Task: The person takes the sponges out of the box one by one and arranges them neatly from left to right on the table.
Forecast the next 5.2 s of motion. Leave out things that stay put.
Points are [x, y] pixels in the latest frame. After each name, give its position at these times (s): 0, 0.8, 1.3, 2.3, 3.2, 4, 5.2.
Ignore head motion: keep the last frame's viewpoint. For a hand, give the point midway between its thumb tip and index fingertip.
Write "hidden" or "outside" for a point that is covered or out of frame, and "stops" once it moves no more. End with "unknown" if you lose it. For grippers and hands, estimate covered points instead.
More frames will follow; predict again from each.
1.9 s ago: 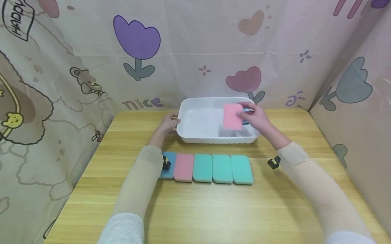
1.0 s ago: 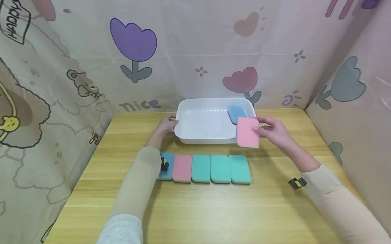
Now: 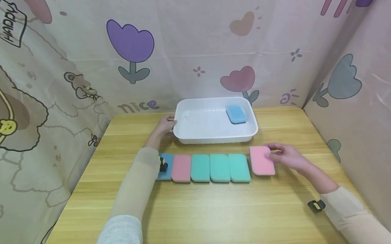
right hand: [263, 151] [260, 158] [258, 159] [254, 121] [233, 103] [231, 111] [230, 110]

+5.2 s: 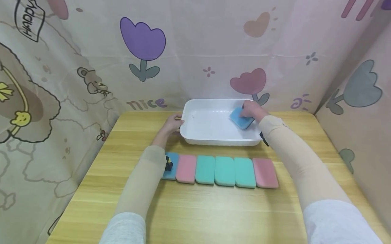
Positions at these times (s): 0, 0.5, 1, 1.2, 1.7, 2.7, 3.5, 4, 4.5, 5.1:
blue sponge: [242, 118] [239, 119] [240, 117] [241, 116] [246, 116] [263, 129] [288, 149] [290, 164] [290, 171] [289, 174]
right hand: [239, 112] [237, 111] [241, 110] [242, 109] [248, 110] [268, 123] [292, 143] [293, 158] [293, 164] [292, 166]

